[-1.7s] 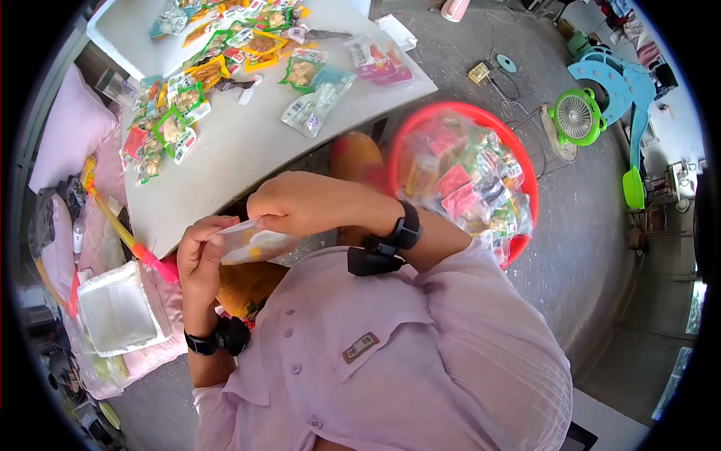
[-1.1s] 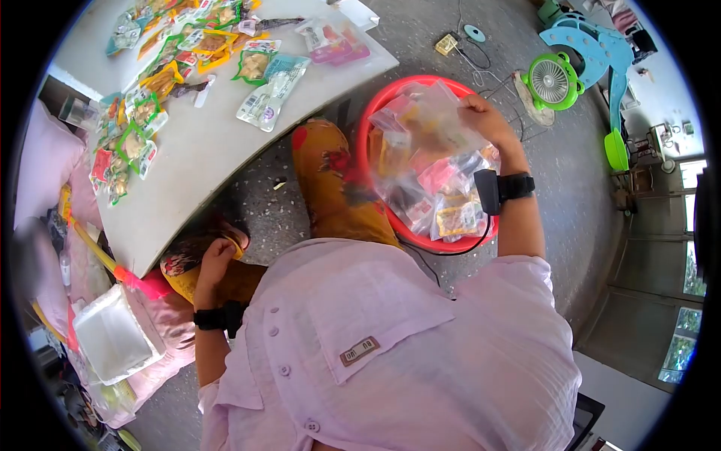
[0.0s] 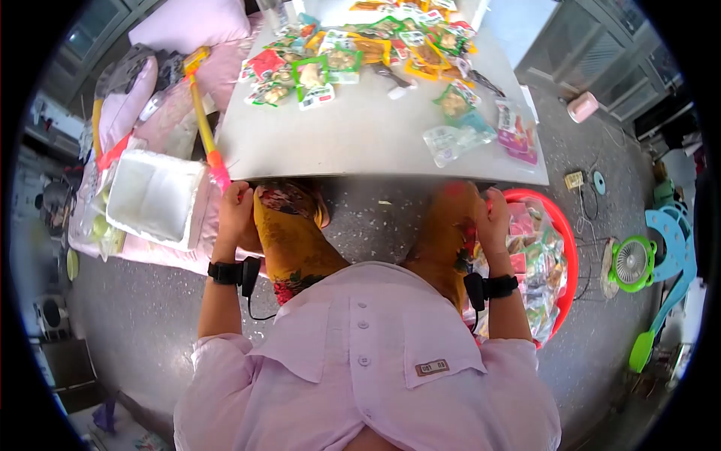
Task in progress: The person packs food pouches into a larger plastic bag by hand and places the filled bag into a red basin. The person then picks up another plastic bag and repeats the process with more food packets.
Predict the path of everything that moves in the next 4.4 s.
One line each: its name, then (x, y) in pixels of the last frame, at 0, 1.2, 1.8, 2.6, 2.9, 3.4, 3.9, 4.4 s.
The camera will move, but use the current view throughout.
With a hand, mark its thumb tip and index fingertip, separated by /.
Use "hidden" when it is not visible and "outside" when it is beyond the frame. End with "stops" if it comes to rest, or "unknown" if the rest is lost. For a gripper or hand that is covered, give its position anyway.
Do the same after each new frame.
clear plastic bag: hidden hidden (261, 173) (318, 167) (297, 146) (293, 145) (289, 135) (290, 138)
left hand: (250, 192)/(246, 185) (169, 205)/(170, 205) (249, 161)/(254, 164) (273, 144)/(270, 141) (342, 159)/(332, 149) (342, 157)/(337, 159) (316, 142)/(312, 144) (323, 154)/(319, 153)
right hand: (482, 202)/(488, 193) (443, 201)/(444, 193) (397, 181)/(400, 168) (365, 147)/(365, 143) (345, 139)/(348, 135) (342, 142)/(343, 141) (342, 135)/(342, 134) (369, 111)/(371, 106)

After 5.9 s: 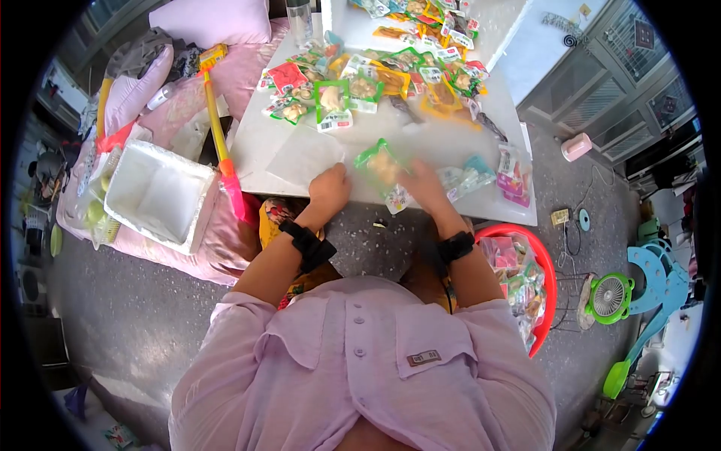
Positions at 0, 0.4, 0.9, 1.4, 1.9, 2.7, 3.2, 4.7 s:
clear plastic bag: (308, 158) (316, 162) (327, 165) (326, 166) (330, 165) (345, 163) stops
green-edged food pouch: (384, 171) (384, 183) (380, 182) (370, 183) (367, 181) (343, 157) (349, 160) (349, 160)
green-edged food pouch: (290, 112) (290, 112) (290, 112) (290, 112) (290, 112) (290, 112) (288, 103) (317, 143)
left hand: (345, 178)/(341, 175) (349, 180)/(347, 174) (361, 190)/(365, 182) (364, 193)/(368, 186) (365, 195)/(369, 187) (339, 169)/(339, 156) (294, 119)/(293, 110) (310, 129)/(318, 127)
right hand: (399, 175)/(401, 168) (396, 181)/(395, 179) (389, 175)/(383, 173) (386, 188)/(380, 181) (394, 193)/(391, 192) (397, 178)/(400, 169) (400, 178)/(401, 171) (380, 188)/(389, 165)

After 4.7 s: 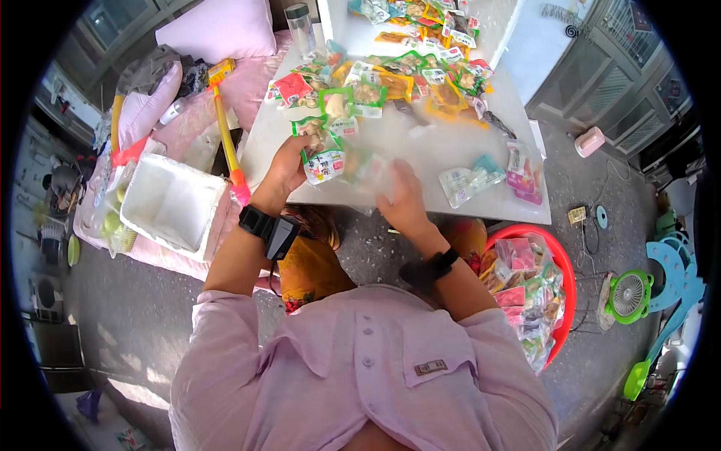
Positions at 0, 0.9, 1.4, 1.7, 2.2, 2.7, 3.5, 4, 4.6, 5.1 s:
clear plastic bag: (358, 171) (344, 167) (356, 172) (359, 174) (348, 178) (341, 172) (352, 178) stops
green-edged food pouch: (360, 168) (350, 161) (350, 164) (341, 166) (336, 166) hidden hidden hidden hidden hidden
green-edged food pouch: (319, 149) (429, 187) (404, 187) (373, 175) (354, 179) hidden hidden hidden hidden hidden
green-edged food pouch: (368, 97) (368, 97) (368, 97) (368, 97) (368, 97) (368, 97) (370, 95) (370, 85) (381, 203) (394, 253)
left hand: (312, 136)/(320, 134) (375, 196)/(369, 193) (388, 191)/(385, 188) (387, 199)/(386, 195) (385, 201)/(385, 195) (374, 191)/(372, 170) (373, 124)/(373, 102) (369, 91)/(369, 82) (390, 184)/(400, 150) (395, 228)/(395, 211)
right hand: (384, 191)/(391, 168) (440, 197)/(437, 188) (404, 201)/(400, 187) (387, 186)/(380, 183) (384, 190)/(380, 194) (390, 185)/(388, 187) (413, 179)/(413, 175) (413, 180)/(413, 174) (411, 187)/(417, 165) (418, 240)/(416, 235)

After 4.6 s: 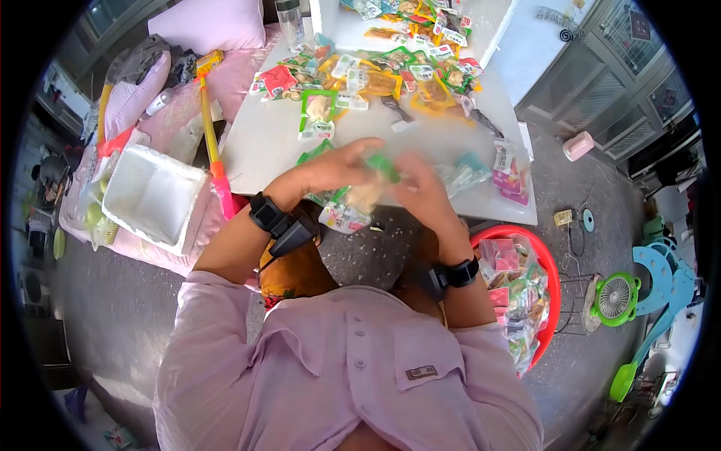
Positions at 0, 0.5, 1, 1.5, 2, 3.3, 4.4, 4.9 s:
clear plastic bag: (319, 161) (319, 161) (323, 178) (323, 177) (321, 175) (338, 160) (537, 284) (542, 331)
green-edged food pouch: (360, 197) (371, 253) (399, 208) (378, 188) (330, 173) hidden hidden hidden
left hand: (370, 177)/(382, 143) (374, 223)/(376, 206) (362, 203)/(356, 195) (360, 199)/(354, 197) (359, 201)/(355, 199) (310, 136)/(308, 134) (348, 234)/(349, 234) (331, 241)/(331, 241)
right hand: (392, 181)/(399, 159) (398, 237)/(396, 232) (424, 206)/(424, 206) (398, 183)/(398, 184) (363, 182)/(359, 178) (388, 142)/(389, 140) (544, 281)/(544, 279) (551, 341)/(551, 342)

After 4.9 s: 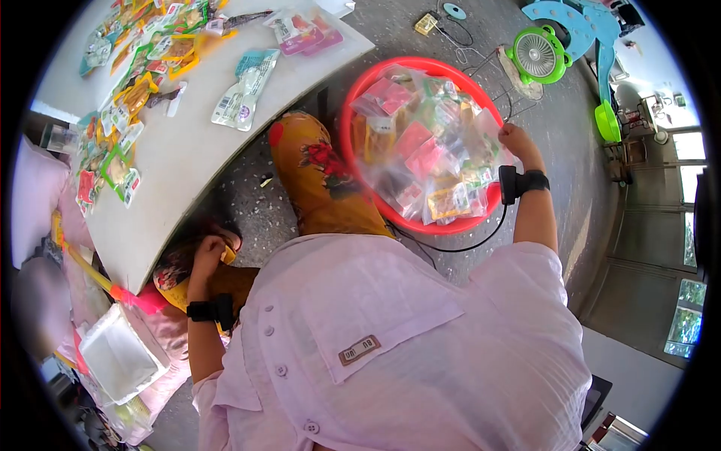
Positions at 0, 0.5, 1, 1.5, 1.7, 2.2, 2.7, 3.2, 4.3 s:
clear plastic bag: (479, 135) (506, 158) (476, 166) hidden hidden hidden hidden hidden hidden
clear plastic bag: hidden hidden hidden hidden hidden hidden (112, 307) (149, 245) (131, 243)
left hand: (221, 243)/(222, 242) (220, 243)/(222, 242) (221, 242)/(223, 243) (161, 276)/(160, 273) (127, 321)/(125, 319) (137, 350)/(140, 350) (115, 320)/(115, 314) (117, 285)/(119, 266) (150, 219)/(150, 223)
right hand: (500, 136)/(502, 136) (530, 163)/(530, 162) (481, 169)/(480, 168) (287, 145)/(283, 134) (274, 155)/(266, 146) (277, 155)/(268, 146) (222, 184)/(216, 166) (181, 195)/(178, 196) (143, 211)/(148, 212)

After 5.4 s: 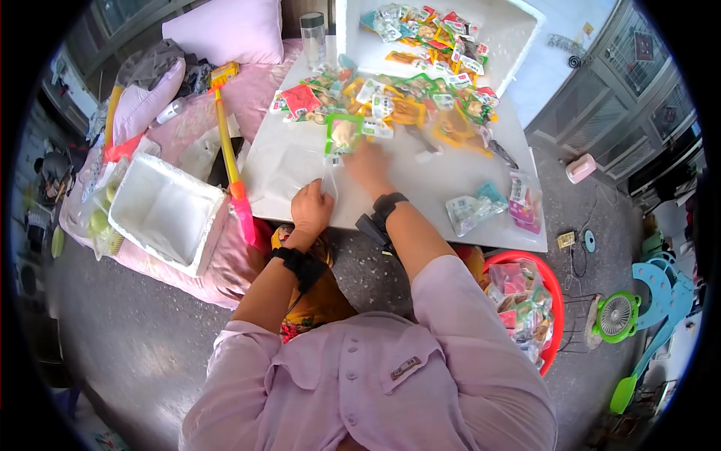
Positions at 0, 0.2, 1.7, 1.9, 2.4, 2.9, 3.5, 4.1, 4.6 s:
clear plastic bag: (297, 177) (300, 177) (339, 192) (338, 189) (343, 186) (341, 184) stops
bright green pouch with pale food: (342, 135) (342, 135) (375, 192) (375, 193) (356, 180) stops
orange-edged food pouch: hidden hidden (401, 110) (401, 110) (401, 110) (401, 110) (401, 110) (385, 98) (386, 157)
left hand: (324, 194)/(319, 181) (324, 194)/(321, 182) (381, 215)/(380, 207) stops
right hand: (350, 157)/(361, 145) (347, 157)/(354, 142) (401, 200)/(401, 192) (407, 209)/(405, 202) (396, 200)/(393, 196) (483, 151)/(484, 148) (413, 132)/(418, 126) (395, 136)/(397, 120) (414, 142)/(417, 127)

